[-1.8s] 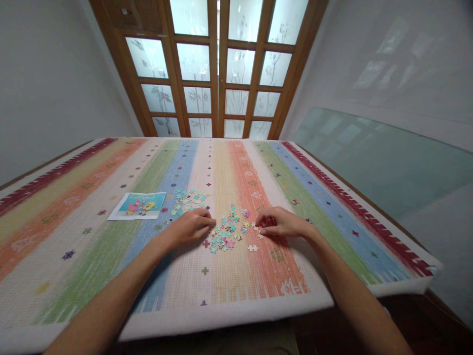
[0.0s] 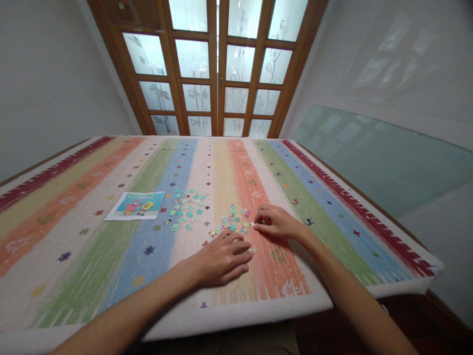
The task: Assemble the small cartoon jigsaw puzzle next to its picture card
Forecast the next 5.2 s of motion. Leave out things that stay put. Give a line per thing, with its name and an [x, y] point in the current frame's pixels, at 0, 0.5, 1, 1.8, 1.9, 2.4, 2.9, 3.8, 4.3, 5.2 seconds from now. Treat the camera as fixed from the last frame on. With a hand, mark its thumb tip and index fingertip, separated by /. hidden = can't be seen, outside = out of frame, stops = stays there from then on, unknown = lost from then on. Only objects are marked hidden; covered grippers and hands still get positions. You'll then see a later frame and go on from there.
pile of colorful puzzle pieces: [231, 223] [231, 223] [231, 223] [231, 223] [231, 223] [223, 236] [225, 238] [226, 233] stops
left hand: [248, 268]/[253, 261] [249, 269]/[253, 266] [245, 263]/[253, 254] [216, 225]/[217, 226] [216, 226]/[217, 225] [221, 224]/[221, 225] [228, 223]/[228, 223] [166, 198]/[160, 203] [166, 199]/[161, 204] [169, 202]/[165, 207]
right hand: [254, 226]/[257, 228] [254, 219]/[257, 222] [256, 226]/[255, 228] [246, 228]/[238, 217] [247, 228]/[238, 219] [234, 234]/[226, 221] [236, 234]/[224, 227] [240, 229]/[233, 224] [241, 228]/[234, 223] [242, 226]/[237, 225]

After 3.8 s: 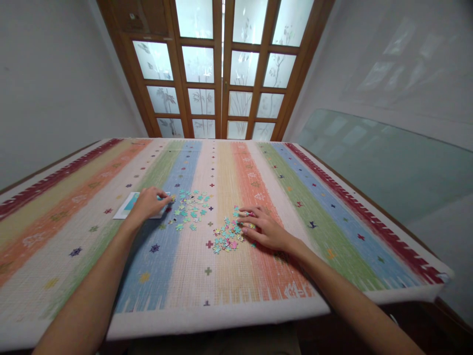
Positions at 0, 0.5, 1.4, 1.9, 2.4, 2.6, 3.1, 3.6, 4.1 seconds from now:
left hand: [171, 198]/[166, 203] [172, 199]/[167, 204] [174, 202]/[170, 207] [175, 203]/[170, 207] [174, 203]/[169, 207] [174, 203]/[170, 207] [174, 203]/[169, 208] [174, 203]/[169, 209] [179, 195]/[176, 200]

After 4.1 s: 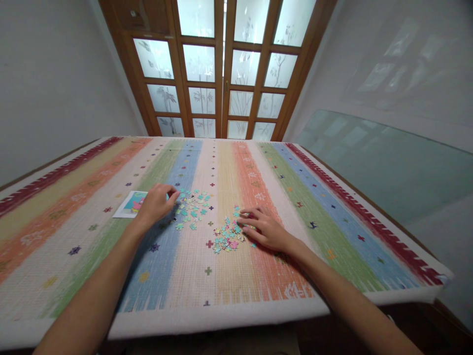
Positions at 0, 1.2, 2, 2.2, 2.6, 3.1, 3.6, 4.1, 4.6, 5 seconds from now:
pile of colorful puzzle pieces: [229, 234] [229, 234] [229, 234] [229, 234] [231, 233] [237, 230] stops
left hand: [179, 194]/[176, 199] [218, 227]/[218, 232] [213, 235]/[212, 239] [219, 242]/[212, 238] [228, 243]/[217, 237] [233, 239]/[221, 236] [234, 237]/[228, 234] [231, 238]/[228, 233] [230, 238]/[227, 232] [221, 248]/[219, 230]
right hand: [244, 230]/[236, 225] [243, 238]/[234, 233] [246, 236]/[239, 231] [247, 233]/[241, 228] [247, 234]/[240, 227] [255, 218]/[245, 216] [253, 219]/[249, 214] [250, 230]/[247, 216] [258, 216]/[250, 216] [262, 213]/[254, 213]

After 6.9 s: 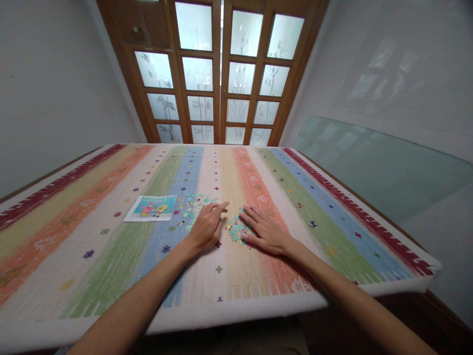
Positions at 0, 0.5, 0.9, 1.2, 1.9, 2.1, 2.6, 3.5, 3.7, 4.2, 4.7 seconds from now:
left hand: [220, 219]/[230, 203] [216, 214]/[226, 205] [216, 215]/[227, 206] [216, 215]/[226, 206] [216, 216]/[226, 208] [217, 216]/[227, 209] [217, 216]/[227, 209] [236, 227]/[239, 227] [236, 226]/[238, 228] [234, 222]/[234, 224] [242, 238]/[240, 225]
right hand: [241, 239]/[238, 215] [240, 251]/[228, 231] [240, 250]/[229, 224] [240, 246]/[229, 224] [239, 242]/[227, 229] [240, 243]/[228, 231] [240, 244]/[228, 232] [257, 222]/[253, 196] [262, 216]/[257, 194] [255, 235]/[252, 205] [247, 245]/[241, 211]

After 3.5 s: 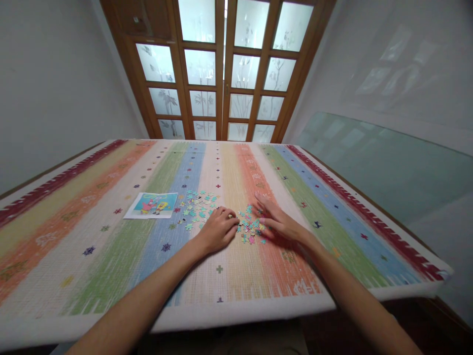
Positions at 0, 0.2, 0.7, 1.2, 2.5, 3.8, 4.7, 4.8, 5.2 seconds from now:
pile of colorful puzzle pieces: [250, 226] [251, 227] [249, 225] [247, 228] [245, 221] [253, 216] [259, 211] [262, 210] [280, 206]
left hand: [237, 226]/[241, 226] [238, 225]/[240, 227] [235, 221]/[235, 222] [243, 237]/[241, 224] [224, 221]/[235, 217] stops
right hand: [259, 221]/[255, 195] [264, 215]/[260, 192] [257, 235]/[254, 204] [249, 244]/[243, 210] [242, 238]/[229, 224] [243, 227]/[233, 215] [247, 218]/[240, 206] [250, 216]/[244, 205] [268, 208]/[262, 199]

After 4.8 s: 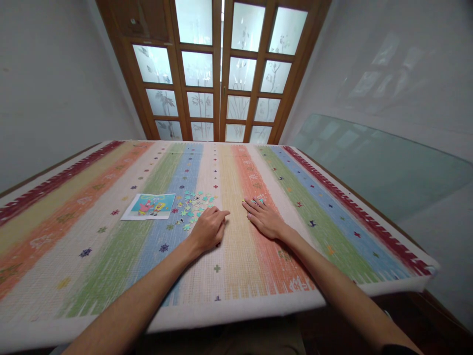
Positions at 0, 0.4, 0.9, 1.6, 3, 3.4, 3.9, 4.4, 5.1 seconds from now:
pile of colorful puzzle pieces: [259, 210] [276, 206] [280, 205] stops
left hand: [222, 222]/[231, 216] [222, 222]/[231, 217] [225, 225]/[233, 222] [229, 227]/[235, 229] [239, 237]/[236, 244] [240, 238]/[237, 245] [240, 236]/[237, 244] [240, 238]/[235, 246] [239, 241]/[233, 248]
right hand: [247, 216]/[241, 205] [265, 208]/[259, 199] stops

